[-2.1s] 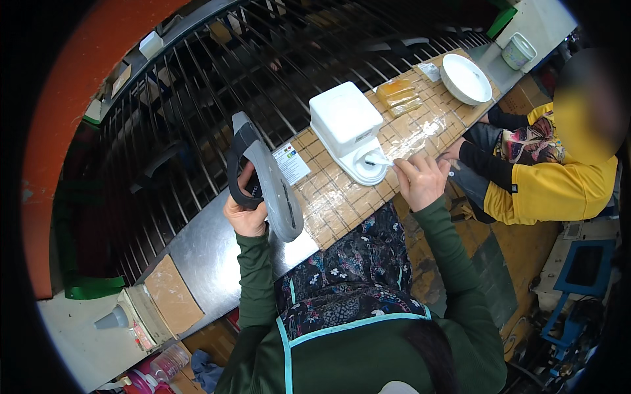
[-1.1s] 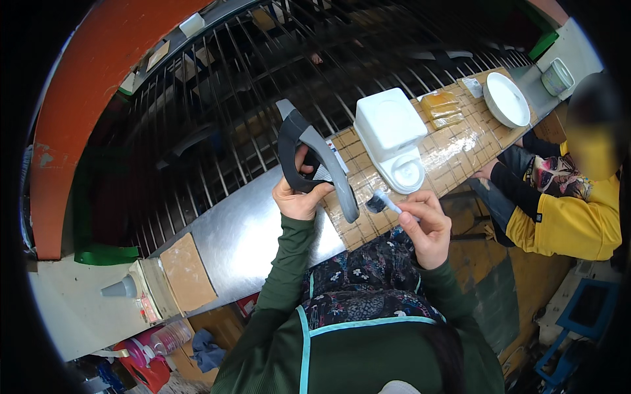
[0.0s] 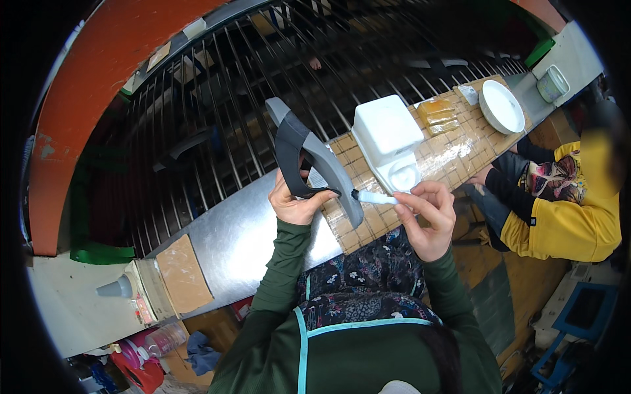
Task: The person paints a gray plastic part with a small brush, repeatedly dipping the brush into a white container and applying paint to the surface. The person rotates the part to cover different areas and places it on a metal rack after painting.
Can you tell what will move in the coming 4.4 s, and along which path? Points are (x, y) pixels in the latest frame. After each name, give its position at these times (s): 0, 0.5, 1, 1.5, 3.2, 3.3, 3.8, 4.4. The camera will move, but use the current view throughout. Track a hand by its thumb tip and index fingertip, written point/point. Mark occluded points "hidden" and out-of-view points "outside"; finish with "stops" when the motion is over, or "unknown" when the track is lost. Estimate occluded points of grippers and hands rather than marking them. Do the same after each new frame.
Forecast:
gray flip-flop with black strap: (314, 158) (316, 155) (318, 151) (317, 152) (339, 152) (338, 152) (335, 146) (313, 142)
white toothbrush with dark bristles: (385, 200) (387, 200) (386, 192) (385, 193) (398, 162) (398, 161) (392, 160) (404, 178)
left hand: (335, 193)/(313, 186) (335, 185)/(312, 173) (333, 178)/(313, 165) (333, 175)/(312, 160) (338, 151)/(331, 152) (337, 150)/(331, 151) (333, 142)/(327, 154) (300, 143)/(309, 133)
right hand: (396, 208)/(399, 193) (398, 208)/(402, 193) (395, 202)/(400, 185) (397, 202)/(400, 187) (405, 171)/(410, 156) (405, 170)/(410, 157) (405, 163)/(408, 150) (408, 181)/(410, 164)

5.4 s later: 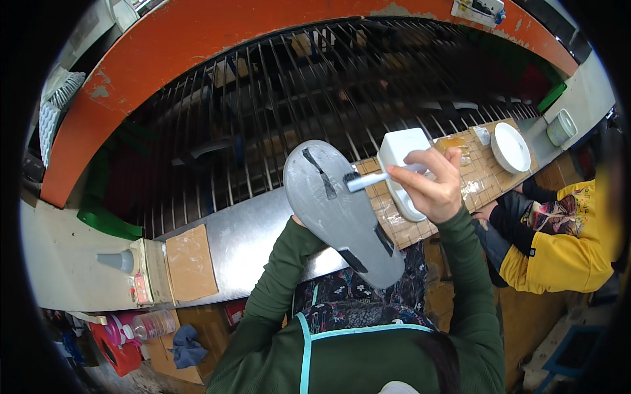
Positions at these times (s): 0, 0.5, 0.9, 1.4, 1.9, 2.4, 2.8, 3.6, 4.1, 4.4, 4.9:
gray flip-flop with black strap: (340, 212) (327, 186) (301, 167) (295, 166) (299, 165) (289, 168) (304, 156) (311, 167) (293, 167) (282, 159) (285, 120)
white toothbrush with dark bristles: (380, 176) (446, 139) (394, 216) (391, 220) (390, 219) (388, 218) (389, 218) (386, 220) (385, 221) stops
left hand: (320, 185)/(334, 181) (288, 175)/(304, 175) (256, 173)/(273, 176) (254, 174)/(271, 179) (256, 169)/(274, 166) (261, 167)/(268, 154) (292, 178)/(279, 172) (290, 192)/(284, 176) (268, 178)/(285, 159) (265, 153)/(275, 143) (292, 115)/(294, 115)
right hand: (398, 179)/(393, 168) (449, 154)/(437, 147) (400, 214)/(392, 229) (394, 217)/(390, 231) (393, 216)/(389, 231) (393, 216)/(389, 231) (393, 217)/(388, 232) (392, 218)/(386, 234) (391, 218)/(385, 234) stops

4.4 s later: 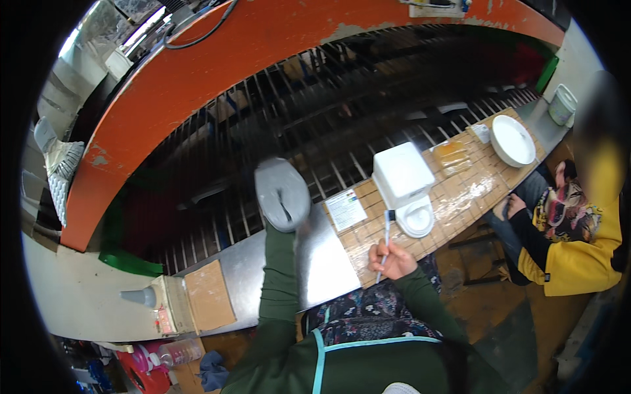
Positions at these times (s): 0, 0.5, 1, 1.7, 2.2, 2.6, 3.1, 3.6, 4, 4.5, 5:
gray flip-flop with black strap: (281, 192) (282, 152) hidden hidden hidden hidden hidden hidden (287, 161) stops
white toothbrush with dark bristles: (385, 242) (383, 245) (364, 239) (362, 233) (362, 233) (362, 230) (356, 222) (376, 238) (385, 253) (384, 245) (389, 240)
left hand: (264, 188)/(274, 176) (288, 145)/(292, 144) (313, 145)/(306, 140) (331, 168)/(321, 159) (301, 162)/(298, 160) (321, 184)/(315, 178) (321, 183)/(314, 181) (327, 196)/(324, 187) (343, 203)/(341, 193) (353, 204)/(355, 195) (361, 201)/(364, 195)
right hand: (392, 237)/(388, 255) (389, 241)/(384, 257) (367, 236)/(363, 249) (364, 224)/(358, 234) (364, 225)/(357, 237) (364, 222)/(357, 234) (357, 213)/(349, 222) (381, 237)/(373, 249) (389, 250)/(386, 267) (389, 241)/(386, 260) (393, 233)/(390, 252)

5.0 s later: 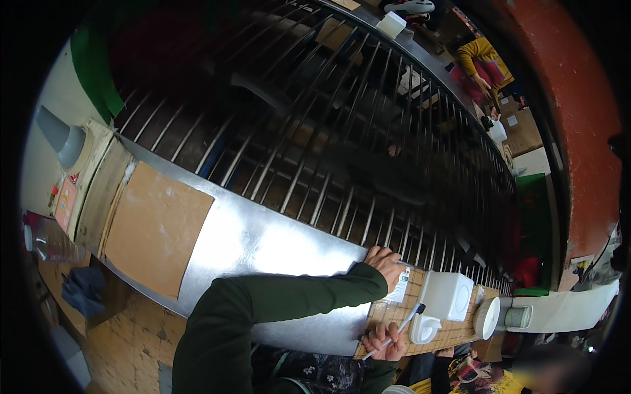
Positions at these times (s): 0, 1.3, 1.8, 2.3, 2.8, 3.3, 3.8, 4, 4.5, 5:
white toothbrush with dark bristles: (397, 329) (399, 331) (398, 331) (400, 329) (400, 330) (397, 330) (383, 327) (370, 318) (366, 306) (352, 282)
left hand: (395, 274)/(399, 271) (394, 276)/(401, 270) (394, 277)/(400, 272) (394, 278)/(402, 271) (393, 280)/(403, 271) (390, 276)/(401, 269) (376, 264)/(389, 260) (372, 256)/(383, 253) (360, 229)/(369, 229) (370, 204)/(362, 200)
right hand: (404, 326)/(394, 340) (407, 327)/(395, 339) (406, 327)/(395, 339) (407, 326)/(397, 338) (407, 327)/(397, 338) (405, 328)/(394, 339) (389, 330)/(373, 338) (376, 320)/(362, 328) (371, 303)/(356, 313) (371, 266)/(361, 264)

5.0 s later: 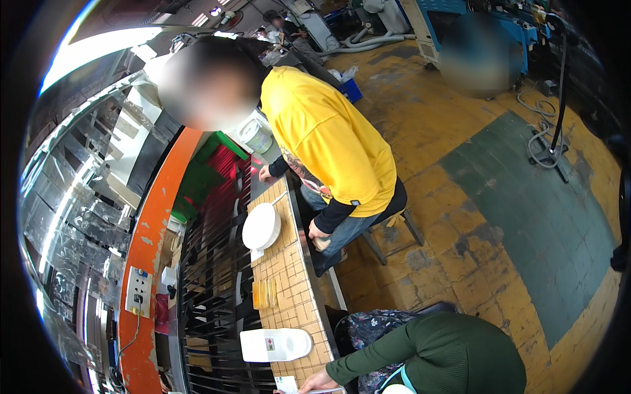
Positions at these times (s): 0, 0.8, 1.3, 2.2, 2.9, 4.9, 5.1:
white toothbrush with dark bristles: (315, 391) (316, 389) (316, 388) (315, 391) (297, 387) (324, 383) (331, 360)
left hand: (275, 389)/(279, 389) (282, 393)/(280, 393) (290, 392)/(285, 391) (293, 389)/(287, 388) (282, 388)/(281, 385) outside outside
right hand: (296, 392)/outside (300, 390)/outside (313, 384)/(322, 391) (312, 389)/outside (297, 385)/(301, 392) (325, 380)/(336, 389) (331, 361)/(333, 366)

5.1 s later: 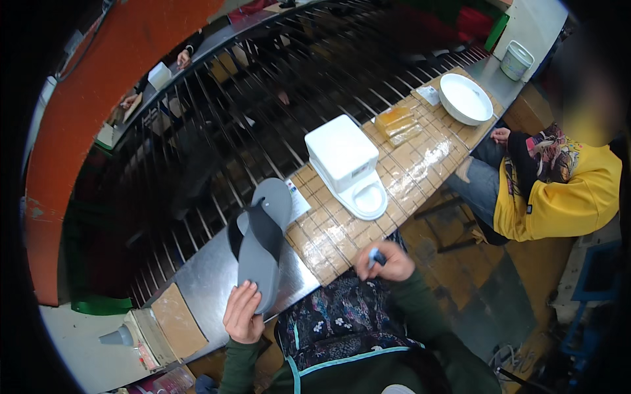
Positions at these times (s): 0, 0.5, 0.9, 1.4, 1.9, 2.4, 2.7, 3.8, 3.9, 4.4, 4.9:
gray flip-flop with black strap: (262, 242) (272, 237) (269, 236) (274, 240) (275, 239) (279, 239) (279, 240) (287, 240) (288, 240) (272, 232) (273, 228)
white toothbrush with dark bristles: (374, 258) (395, 190) (392, 184) (392, 186) (395, 194) (394, 191) (400, 182) (397, 197) (396, 198) (395, 195) (401, 205)
left hand: (254, 304)/(260, 290) (301, 256)/(278, 230) (281, 256)/(268, 226) (238, 255)/(262, 229) (243, 252)/(270, 228) (246, 249)/(272, 227) (245, 251)/(271, 227) (250, 252)/(280, 230) (251, 252)/(281, 231) (237, 250)/(263, 223) (235, 258)/(263, 225)
right hand: (374, 260)/(363, 262) (407, 193)/(404, 189) (407, 185)/(399, 180) (404, 190)/(394, 183) (410, 197)/(403, 190) (407, 194)/(397, 188) (415, 188)/(405, 180) (404, 201)/(402, 194) (404, 202)/(402, 194) (402, 200)/(400, 193) (409, 205)/(406, 208)

